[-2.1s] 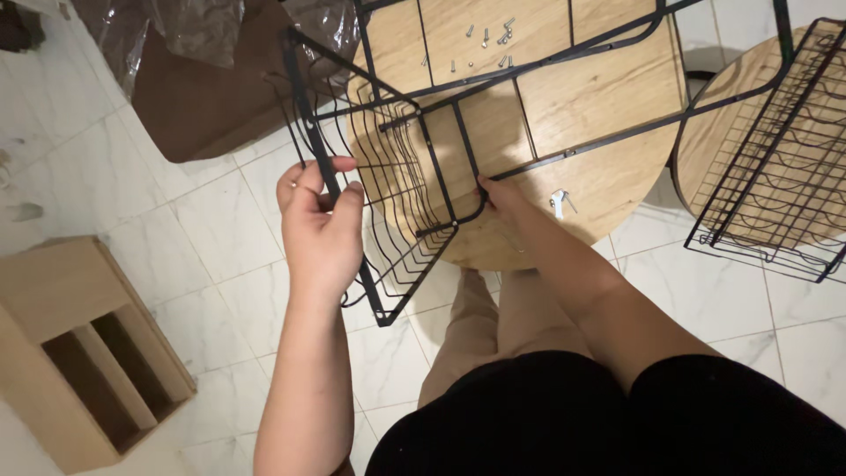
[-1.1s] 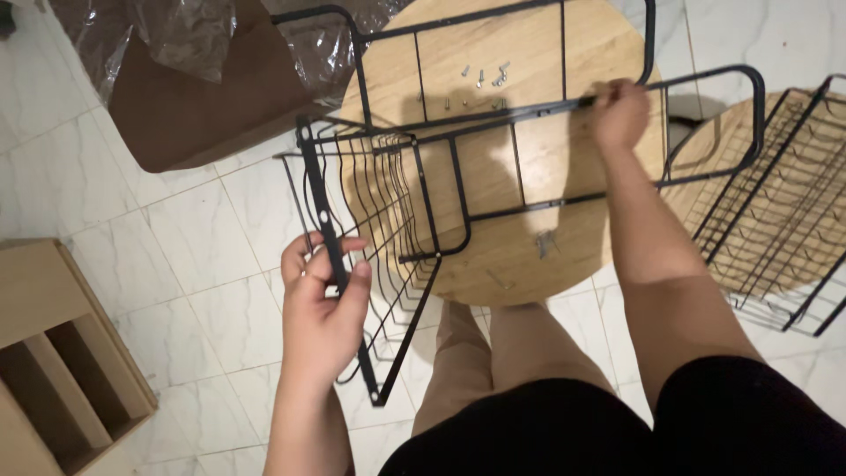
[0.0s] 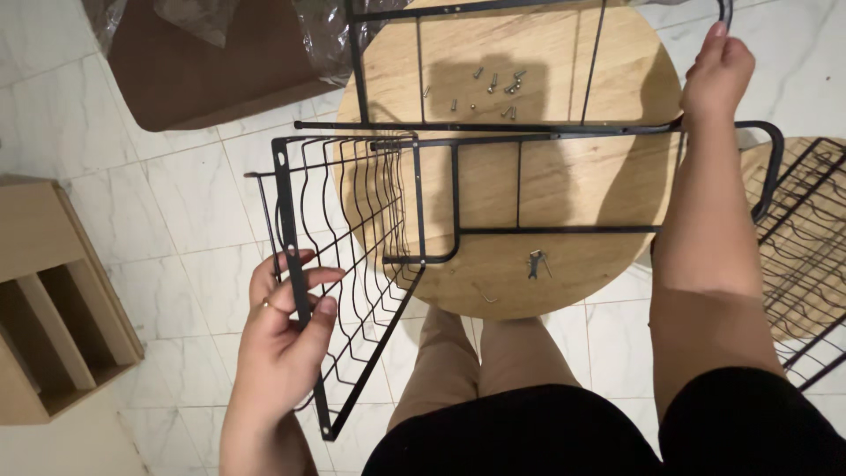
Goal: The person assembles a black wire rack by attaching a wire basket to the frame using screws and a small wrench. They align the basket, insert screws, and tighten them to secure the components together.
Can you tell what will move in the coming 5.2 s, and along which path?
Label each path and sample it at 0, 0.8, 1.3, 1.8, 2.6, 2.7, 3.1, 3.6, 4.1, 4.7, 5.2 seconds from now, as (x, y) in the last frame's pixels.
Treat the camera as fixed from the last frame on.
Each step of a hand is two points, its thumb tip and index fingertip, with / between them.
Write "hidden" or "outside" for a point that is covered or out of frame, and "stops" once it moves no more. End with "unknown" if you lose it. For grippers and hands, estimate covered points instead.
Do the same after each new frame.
black wire basket with attached side frame: (350, 245) (390, 235) (417, 172) stops
black metal side frame: (509, 66) (717, 143) (721, 457) outside outside outside hidden outside outside outside (709, 257)
left hand: (331, 300)/(336, 277) (384, 276)/(359, 241) (341, 222)/(343, 183) (355, 268)/(317, 188) (342, 235)/(263, 162) (349, 237)/(278, 163) (367, 272)/(364, 218) (338, 281)/(317, 222) (342, 273)/(321, 209) (278, 242)/(314, 169) (264, 287)/(318, 269)
right hand: (720, 23)/(703, 58) outside unknown

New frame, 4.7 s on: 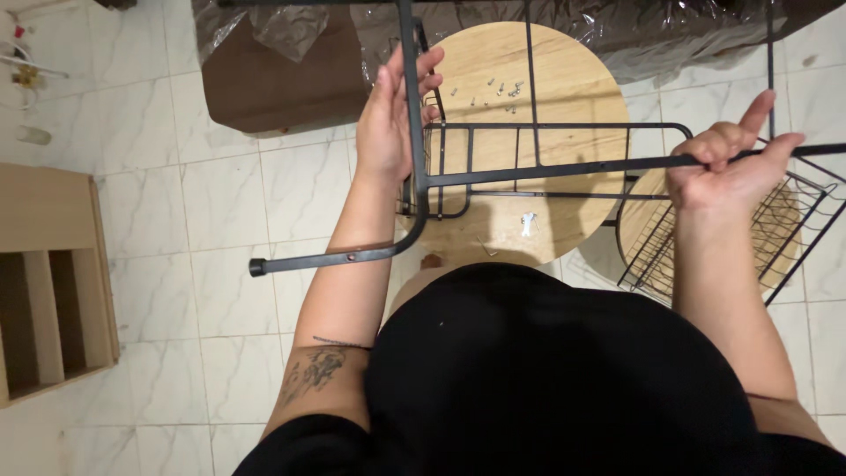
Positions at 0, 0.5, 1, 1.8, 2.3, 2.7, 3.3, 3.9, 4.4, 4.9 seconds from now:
black wire basket with attached side frame: (430, 132) (430, 132) (430, 132) (425, 109) (428, 110) (430, 112) (433, 123) stops
black metal side frame: (634, 73) (683, 68) (645, 85) (644, 68) (644, 84) (641, 92) (644, 109) (636, 110) stops
left hand: (382, 71)/(409, 39) (342, 140)/(380, 141) (398, 187)/(401, 178) (400, 182)/(398, 176) (409, 195)/(407, 187) (410, 201)/(407, 192) (410, 215)/(402, 210) (404, 207)/(412, 197) (394, 199)/(409, 193) (397, 207)/(405, 202)
right hand: (809, 136)/(770, 98) outside/(840, 137) outside/(824, 137) (828, 132)/(821, 153) (832, 145)/(819, 164) (820, 167)/(808, 177) (810, 190)/(800, 212) (801, 169)/(798, 180) (800, 170)/(800, 183) (806, 153)/(802, 168)

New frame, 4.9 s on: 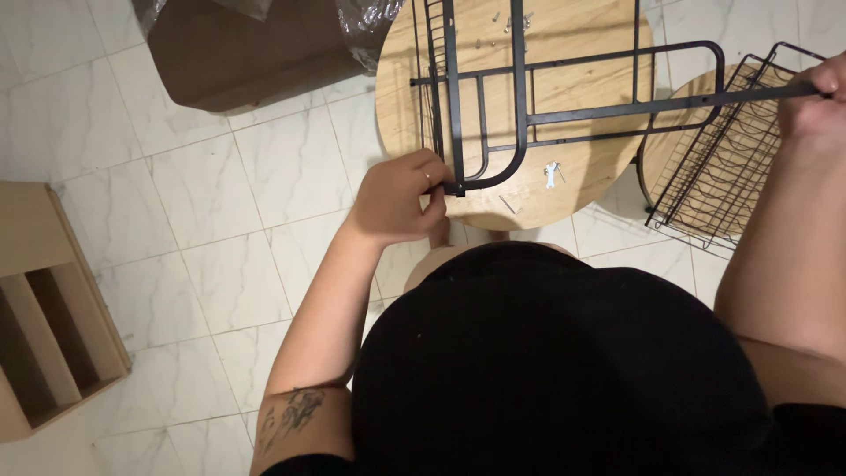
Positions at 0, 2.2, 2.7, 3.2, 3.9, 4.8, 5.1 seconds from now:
black wire basket with attached side frame: (444, 82) (458, 85) (458, 91) (460, 93) (472, 92) (475, 84) (464, 85)
black metal side frame: (687, 37) (669, 80) (659, 88) (654, 93) (661, 85) (668, 72) (656, 70)
left hand: (438, 192)/(447, 185) (460, 215)/(457, 160) (435, 190)/(444, 166) (425, 198)/(436, 172) (428, 206)/(440, 174) (439, 207)/(452, 169) (437, 200)/(449, 173)

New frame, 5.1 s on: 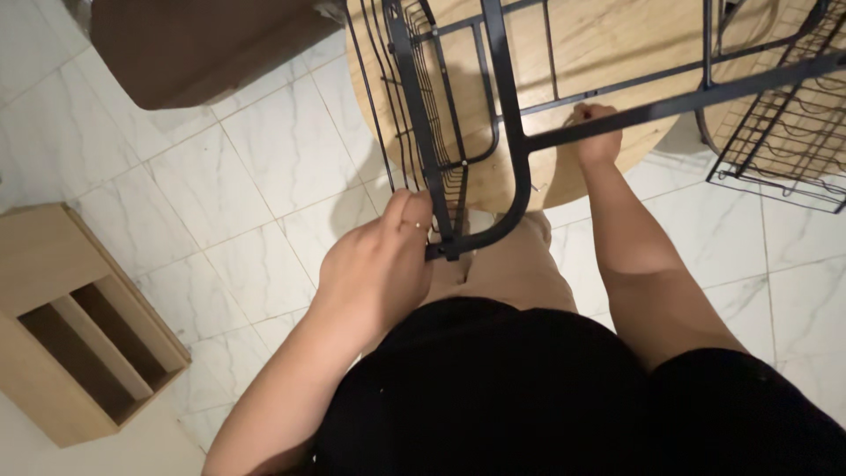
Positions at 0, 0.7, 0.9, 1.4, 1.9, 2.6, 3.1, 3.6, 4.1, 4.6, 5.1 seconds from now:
black wire basket with attached side frame: (418, 106) (424, 106) (413, 116) (417, 123) (417, 116) (414, 114) (415, 116) (415, 120) stops
black metal side frame: (701, 40) (765, 27) (761, 45) (771, 71) (761, 65) (751, 64) (743, 71) (735, 76) (735, 72) (727, 73) (722, 78)
left hand: (411, 249)/(421, 213) (455, 264)/(452, 223) (446, 269)/(450, 234) (442, 262)/(458, 240) (446, 259)/(460, 247) (449, 255)/(457, 246) (443, 256)/(455, 246) (442, 259)/(457, 248) (449, 260)/(456, 246) (446, 258)/(453, 249) (443, 256)/(451, 250)
right hand: (579, 111)/(579, 110) (495, 200)/(482, 201) (490, 216)/(480, 221) (492, 213)/(489, 218) (497, 214)/(489, 219) (495, 213)/(485, 212) (496, 217)/(487, 211) (499, 221)/(491, 205) (500, 222)/(494, 207) (501, 225)/(494, 206) (497, 225)/(488, 216)

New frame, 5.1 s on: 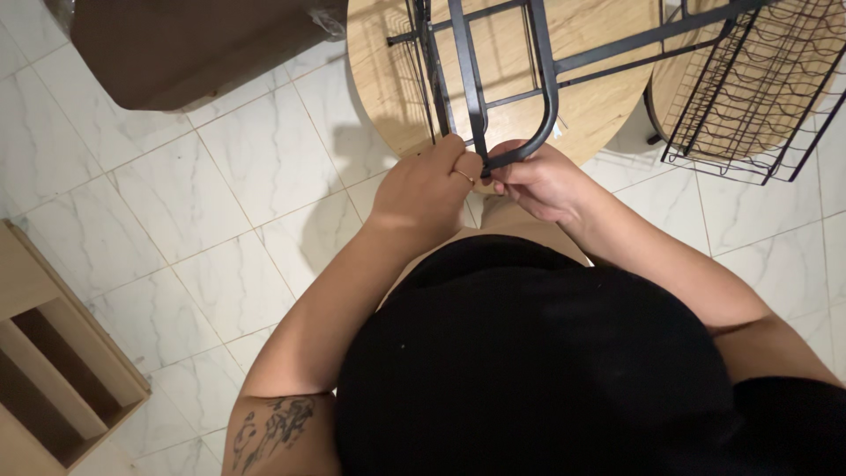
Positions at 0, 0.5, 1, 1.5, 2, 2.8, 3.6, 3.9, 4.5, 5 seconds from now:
black wire basket with attached side frame: (442, 59) (443, 58) (442, 59) (443, 56) (445, 54) (456, 60) (466, 32) (465, 18) (462, 12) (456, 45)
black metal side frame: (668, 16) (672, 18) (675, 20) (675, 19) (682, 20) (688, 19) outside outside outside outside
small silver screw: (484, 162) (484, 165) (483, 168) (489, 164) (495, 163) (500, 159) hidden hidden hidden (508, 161)
left hand: (458, 184)/(467, 175) (459, 185)/(469, 173) (458, 184)/(471, 173) (467, 176)/(472, 172) (470, 176)/(497, 156) (505, 172)/(508, 158) (485, 149)/(485, 141) (494, 152)/(490, 141) (502, 145)/(494, 137) (495, 165)/(501, 157)
right hand: (496, 172)/(487, 165) (498, 178)/(486, 164) (498, 175)/(485, 159) (489, 170)/(474, 156) (497, 164)/(487, 152) (506, 153)/(488, 146) (514, 152)/(515, 151) (490, 148)/(489, 151) (522, 155)/(514, 150) (526, 158)/(524, 165)

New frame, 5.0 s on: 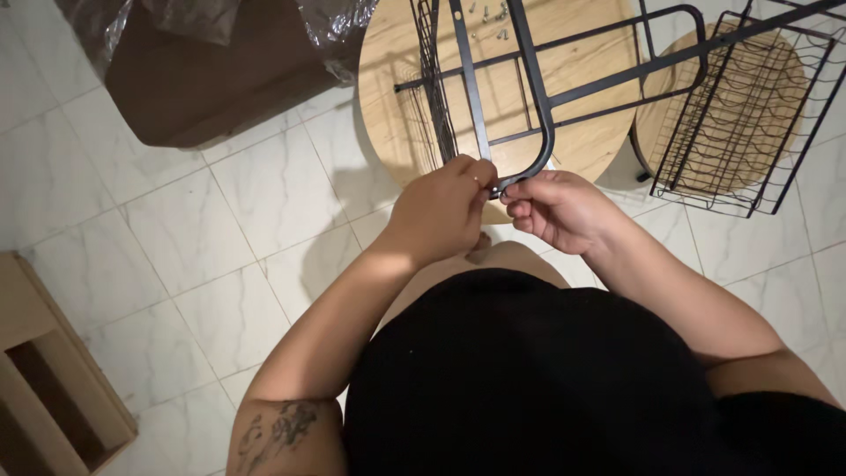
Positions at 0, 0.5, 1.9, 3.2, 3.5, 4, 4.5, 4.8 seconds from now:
black wire basket with attached side frame: (447, 86) (443, 105) (443, 91) (446, 75) stops
black metal side frame: (674, 26) (670, 69) (705, 41) (713, 2) (708, 1) (708, 7) (711, 10) (714, 12)
small silver screw: (496, 190) (500, 209) (492, 195) (487, 174) hidden hidden hidden (488, 172)
small silver nut: (504, 193) (509, 208) (490, 201) (489, 180) stops
left hand: (483, 194)/(489, 187) (493, 212)/(484, 181) (487, 202)/(482, 194) (480, 183)/(475, 183) stops
right hand: (514, 189)/(513, 195) (520, 204)/(515, 206) (497, 204)/(487, 196) (490, 191)/(489, 174) (494, 190)/(483, 178) (499, 190)/(486, 178) (491, 190)/(490, 176) (501, 189)/(488, 167)

